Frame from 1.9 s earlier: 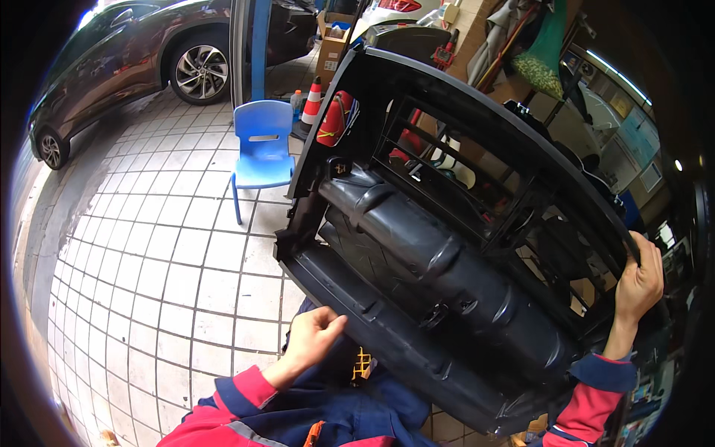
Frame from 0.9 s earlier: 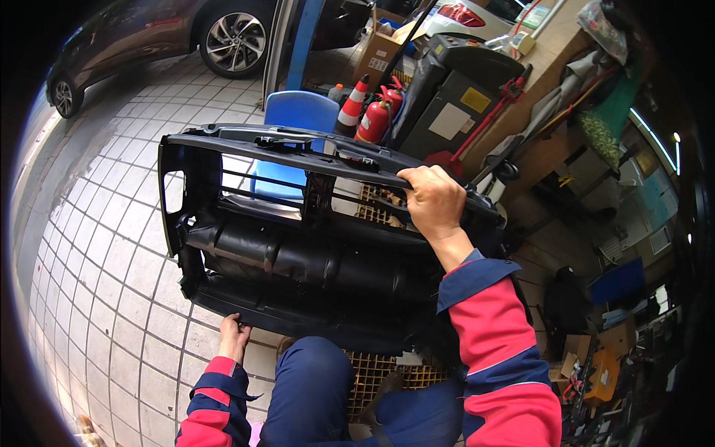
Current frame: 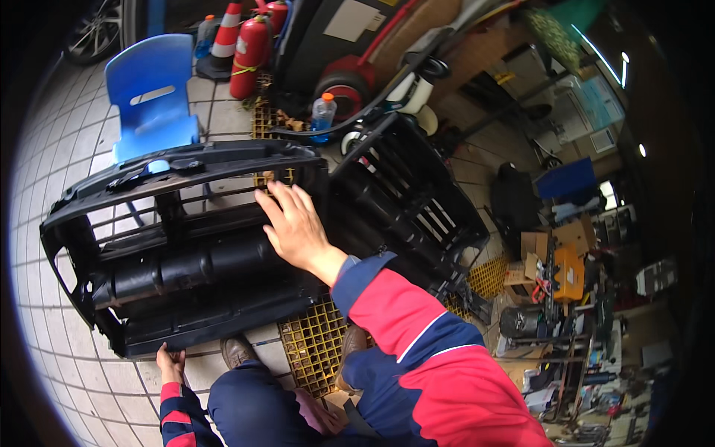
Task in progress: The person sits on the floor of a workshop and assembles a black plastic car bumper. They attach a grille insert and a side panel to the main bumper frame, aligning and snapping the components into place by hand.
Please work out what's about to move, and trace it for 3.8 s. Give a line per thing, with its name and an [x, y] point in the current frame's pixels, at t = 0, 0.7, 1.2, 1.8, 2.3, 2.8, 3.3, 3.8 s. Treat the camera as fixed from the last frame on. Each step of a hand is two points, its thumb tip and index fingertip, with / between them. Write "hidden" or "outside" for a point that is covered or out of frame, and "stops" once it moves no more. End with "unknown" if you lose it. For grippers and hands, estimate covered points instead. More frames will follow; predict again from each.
black plastic grille shutter frame: [190, 251] [180, 235] stops
black grille shutter frame with gray rim: [404, 207] [404, 207] [417, 222] [528, 268] [630, 346] [567, 386] hidden hidden
left hand: [164, 340]/[169, 340] [335, 338]/[332, 333] [336, 355]/[329, 336] [327, 347]/[316, 332] [418, 293]/[398, 276] [360, 331]/[348, 316] [566, 392]/[573, 393] [586, 361]/[595, 361]
right hand: [275, 225]/[270, 196] [439, 205]/[454, 192] [460, 196]/[459, 191] [534, 238]/[537, 234] unknown

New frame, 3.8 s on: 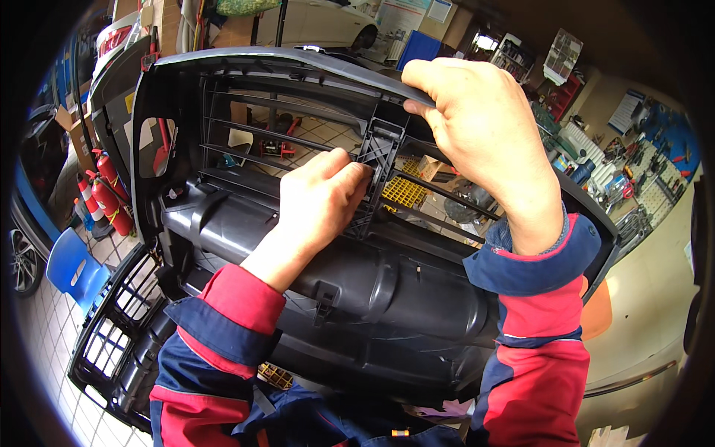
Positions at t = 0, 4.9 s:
left hand: [362, 182]/[366, 171] [126, 324]/[127, 326]

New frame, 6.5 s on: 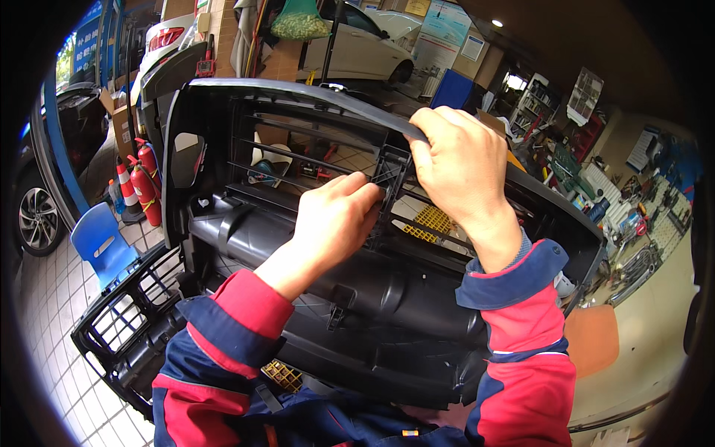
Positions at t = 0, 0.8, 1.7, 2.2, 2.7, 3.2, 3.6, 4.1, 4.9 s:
black grille shutter frame with gray rim: [369, 251] [376, 260] [327, 234] [331, 232] [345, 240] [372, 248] stops
left hand: [374, 207]/[374, 200] [374, 202]/[375, 199] [336, 307]/[343, 245] [334, 303]/[345, 248] [332, 300]/[344, 248] [327, 296]/[341, 243] [325, 299]/[340, 244] [327, 299]/[342, 244] [325, 302]/[336, 245]
right hand: [413, 133]/[416, 125] [416, 136]/[420, 129] [445, 145]/[446, 135] [402, 207]/[402, 202] [402, 202]/[404, 201] [392, 197]/[398, 198] [388, 194]/[393, 195] [390, 194]/[397, 196] [446, 211]/[458, 193]

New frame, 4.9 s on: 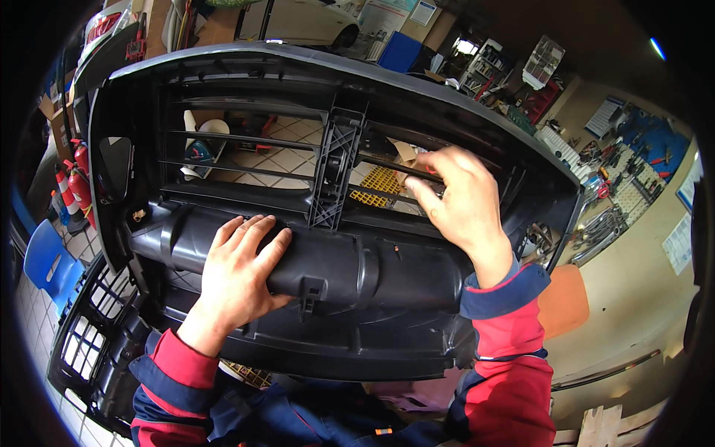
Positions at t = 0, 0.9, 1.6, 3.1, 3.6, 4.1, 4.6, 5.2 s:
left hand: [283, 296]/[286, 231] [306, 283]/[300, 234] [353, 176]/[346, 177] [314, 269]/[300, 242] stops
right hand: [411, 182]/[423, 161] [374, 187]/[391, 170] [381, 173]/[393, 166] [358, 174]/[398, 169] stops

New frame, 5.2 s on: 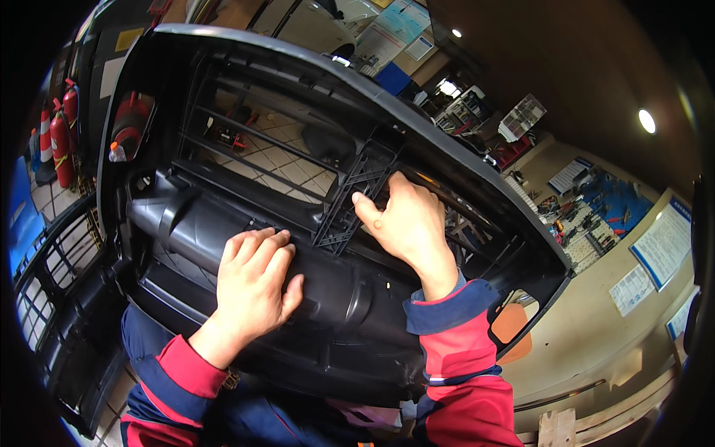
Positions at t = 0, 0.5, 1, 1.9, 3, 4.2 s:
black grille shutter frame with gray rim: [326, 235] [328, 241] [308, 224] [316, 232] stops

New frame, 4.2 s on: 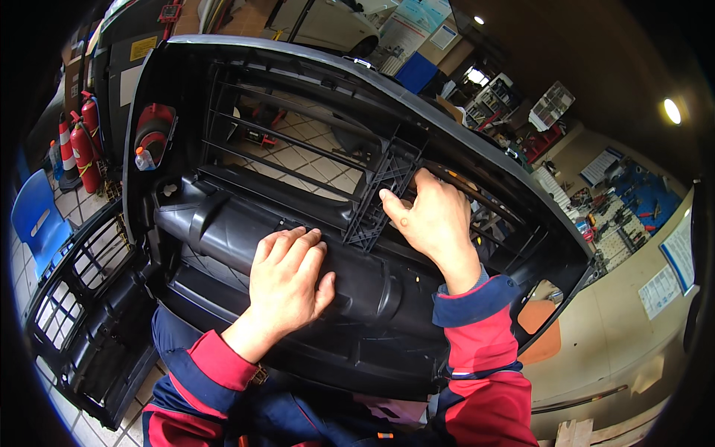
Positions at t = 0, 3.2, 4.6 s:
black grille shutter frame with gray rim: [346, 235] [290, 222] [433, 229]
left hand: [328, 275]/[322, 246] [85, 294]/[90, 300] [238, 279]/[240, 259]
right hand: [384, 196]/[415, 192] [399, 184]/[423, 181] [457, 128]/[441, 127]

